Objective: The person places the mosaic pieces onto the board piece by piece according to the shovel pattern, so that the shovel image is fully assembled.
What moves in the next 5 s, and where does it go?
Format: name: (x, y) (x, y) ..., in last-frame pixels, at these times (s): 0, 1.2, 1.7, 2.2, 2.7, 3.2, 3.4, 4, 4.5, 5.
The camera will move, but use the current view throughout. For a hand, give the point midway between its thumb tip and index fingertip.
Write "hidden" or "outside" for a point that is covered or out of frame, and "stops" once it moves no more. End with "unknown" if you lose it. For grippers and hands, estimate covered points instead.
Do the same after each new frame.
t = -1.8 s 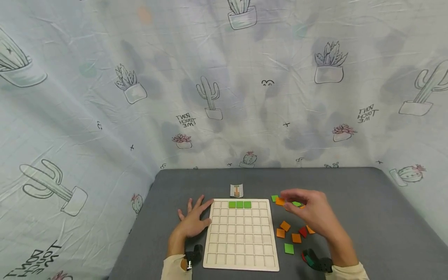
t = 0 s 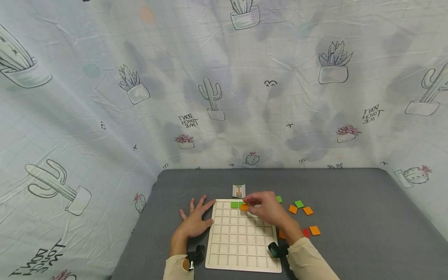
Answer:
right hand: (243, 208) (241, 213) (241, 213) (240, 212) (240, 212) (246, 214) (253, 215) (283, 229) (311, 236) (318, 232)

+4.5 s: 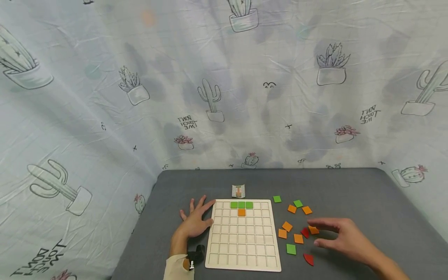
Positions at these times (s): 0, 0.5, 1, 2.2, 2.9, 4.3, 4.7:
orange square tile: (314, 229) (314, 229) (314, 229) (313, 230) (314, 228) (288, 216) (279, 210)
right hand: (309, 235) (317, 231) (314, 230) (312, 231) (315, 230) (289, 219) (279, 213)

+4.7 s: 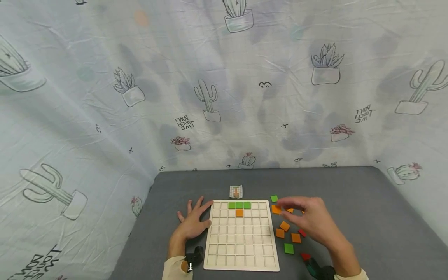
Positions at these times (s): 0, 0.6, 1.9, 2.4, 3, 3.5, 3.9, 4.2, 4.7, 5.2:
orange square tile: (277, 210) (259, 208) (241, 219) stops
right hand: (277, 213) (260, 210) (239, 220) (237, 223) (237, 222) (236, 223) (237, 221) (241, 218) (261, 216) (285, 215)

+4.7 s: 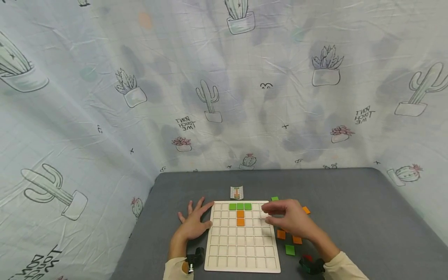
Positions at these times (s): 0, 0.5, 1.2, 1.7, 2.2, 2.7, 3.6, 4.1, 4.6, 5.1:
orange square tile: (306, 210) (306, 210) (306, 210) (306, 210) (306, 210) (305, 211) (307, 212) (311, 216) (311, 218) (310, 222)
right hand: (262, 216) (286, 215) (304, 210) (307, 210) (305, 210) (304, 211) (307, 213) (312, 218) (311, 221) (311, 224)

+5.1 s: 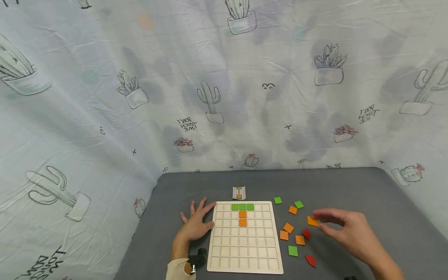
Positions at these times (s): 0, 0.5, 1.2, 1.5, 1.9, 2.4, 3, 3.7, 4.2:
orange square tile: (313, 222) (307, 223) (293, 221) (283, 220) (272, 219) (258, 220) (248, 226) (244, 230) (242, 231)
right hand: (314, 224) (309, 226) (295, 225) (284, 222) (273, 221) (258, 221) (248, 227) (242, 230) (240, 232)

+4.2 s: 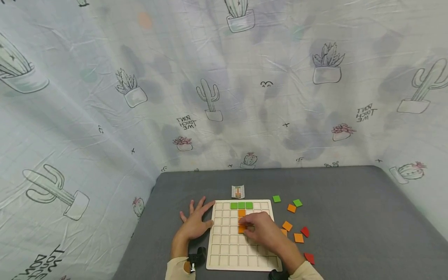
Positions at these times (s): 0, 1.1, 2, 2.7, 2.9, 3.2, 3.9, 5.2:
right hand: (239, 230) (238, 231) (241, 235) (268, 235) (278, 234) (291, 235) (305, 234) (305, 241)

